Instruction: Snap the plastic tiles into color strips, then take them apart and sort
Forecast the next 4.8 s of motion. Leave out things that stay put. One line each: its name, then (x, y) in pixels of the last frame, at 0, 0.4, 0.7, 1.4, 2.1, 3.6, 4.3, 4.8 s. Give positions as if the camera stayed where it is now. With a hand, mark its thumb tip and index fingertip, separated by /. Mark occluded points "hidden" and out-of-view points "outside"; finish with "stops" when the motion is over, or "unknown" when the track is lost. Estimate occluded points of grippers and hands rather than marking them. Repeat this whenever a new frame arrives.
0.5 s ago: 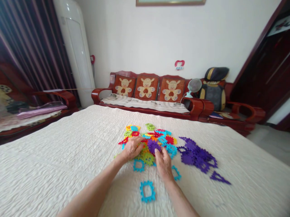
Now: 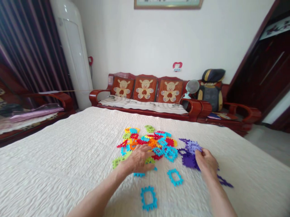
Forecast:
blue square frame tile: (149, 198) (150, 200) (143, 183) hidden hidden hidden hidden hidden
pile of multicolored tiles: (147, 145) (147, 145) (148, 146) (146, 145) (145, 148) (140, 143) (139, 145) (140, 146)
red solid square tile: (170, 142) (170, 142) (170, 142) (170, 142) (170, 142) hidden (164, 139) (162, 141)
left hand: (153, 166)/(156, 156) outside/(170, 187) (152, 190)/(160, 173) (152, 169)/(157, 162) (168, 178)/(172, 179) (151, 154)/(153, 153) (150, 154)/(152, 152) (159, 160)/(163, 155)
right hand: (197, 149)/(199, 148) (169, 150)/(166, 144) (161, 155)/(161, 146) (161, 154)/(156, 147) (171, 149)/(168, 144) (162, 135)/(163, 134) (166, 140)/(165, 134) (165, 138)/(165, 132)

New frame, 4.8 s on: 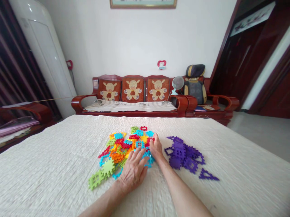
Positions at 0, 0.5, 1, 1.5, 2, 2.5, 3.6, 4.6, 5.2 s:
purple triangle tile: (171, 138) (171, 138) (171, 138) (171, 138) (170, 137) (185, 129) stops
purple triangle tile: (207, 175) (207, 175) (207, 175) (207, 175) (207, 175) (207, 175) (207, 175) (206, 175) (187, 128)
red solid square tile: (150, 142) (143, 149) (143, 145) stops
left hand: (144, 166)/(149, 158) (143, 162)/(141, 164) (149, 159)/(149, 161) (161, 157)/(163, 158) (160, 157)/(164, 156) stops
right hand: (152, 139)/(152, 133) (145, 141)/(143, 137) (149, 136)/(146, 132) (187, 137)/(183, 134) (171, 139)/(170, 135) (186, 131)/(183, 127) (189, 136)/(186, 134) (217, 180)/(206, 172) (189, 130)/(188, 126)

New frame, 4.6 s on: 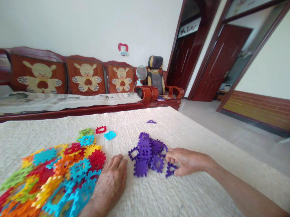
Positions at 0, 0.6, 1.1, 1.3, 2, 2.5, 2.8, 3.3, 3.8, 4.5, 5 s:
purple triangle tile: (171, 170) (152, 118) stops
purple solid square tile: hidden hidden hidden hidden hidden (144, 142) (133, 140) (125, 139) stops
left hand: (123, 168)/(128, 162) (122, 169)/(128, 161) (122, 169)/(128, 161) (122, 169)/(128, 161) (122, 169)/(128, 162) (122, 168)/(129, 158) (131, 176)/(138, 164) (128, 172)/(133, 159) (128, 172)/(133, 161) (129, 183)/(140, 171) (129, 178)/(136, 164)
right hand: (180, 171)/(171, 166) (153, 120)/(152, 117) (153, 123)/(151, 119) (154, 123)/(151, 120) (154, 121)/(150, 117) (152, 145)/(145, 137) (140, 143)/(134, 137) (152, 146)/(147, 140) (146, 138)/(143, 137) (147, 133)/(145, 130) (146, 153)/(140, 140)

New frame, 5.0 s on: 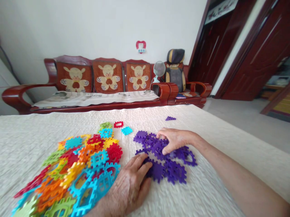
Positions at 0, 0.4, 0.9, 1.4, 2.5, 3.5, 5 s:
purple triangle tile: hidden hidden hidden hidden (177, 125) (180, 126) (168, 118)
left hand: (146, 179)/(154, 166) (148, 183)/(156, 169) stops
right hand: (166, 154)/(157, 139) (168, 140)/(165, 138) (168, 129)/(166, 127) (163, 156)/(171, 156) (179, 123)/(180, 124) (185, 129)/(178, 125) (171, 119)/(169, 119)

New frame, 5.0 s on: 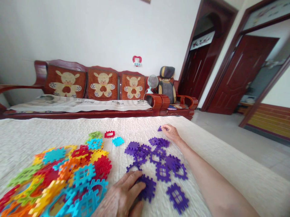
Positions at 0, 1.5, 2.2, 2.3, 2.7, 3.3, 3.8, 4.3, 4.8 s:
small purple rectangular frame tile: hidden hidden hidden hidden hidden hidden (161, 142) (159, 134) (171, 135)
right hand: (163, 129)/(161, 129) (165, 135)/(172, 136) (161, 130)/(165, 127) (161, 131)/(164, 128) (161, 131)/(165, 128) (162, 130)/(165, 128) (161, 145)/(158, 139) (162, 135)/(160, 138) (174, 134)/(170, 129)

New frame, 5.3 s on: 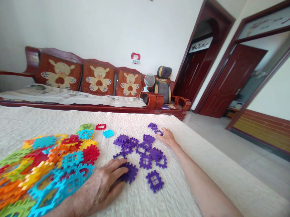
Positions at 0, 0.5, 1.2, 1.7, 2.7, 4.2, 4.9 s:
small purple rectangular frame tile: (159, 133) (158, 132) (159, 134) (159, 133) (159, 134) (154, 126) (153, 126)
left hand: (120, 180)/(129, 172) (120, 181)/(129, 172) (115, 174)/(126, 164) (126, 187)/(133, 179) (139, 161)/(143, 159) (116, 142)/(119, 137) (116, 142)/(120, 138)
right hand: (157, 134)/(161, 129) (159, 136)/(159, 129) (158, 135)/(159, 132) (158, 135)/(159, 132) (161, 137)/(158, 131) (152, 127)/(158, 127) (152, 128)/(157, 127)

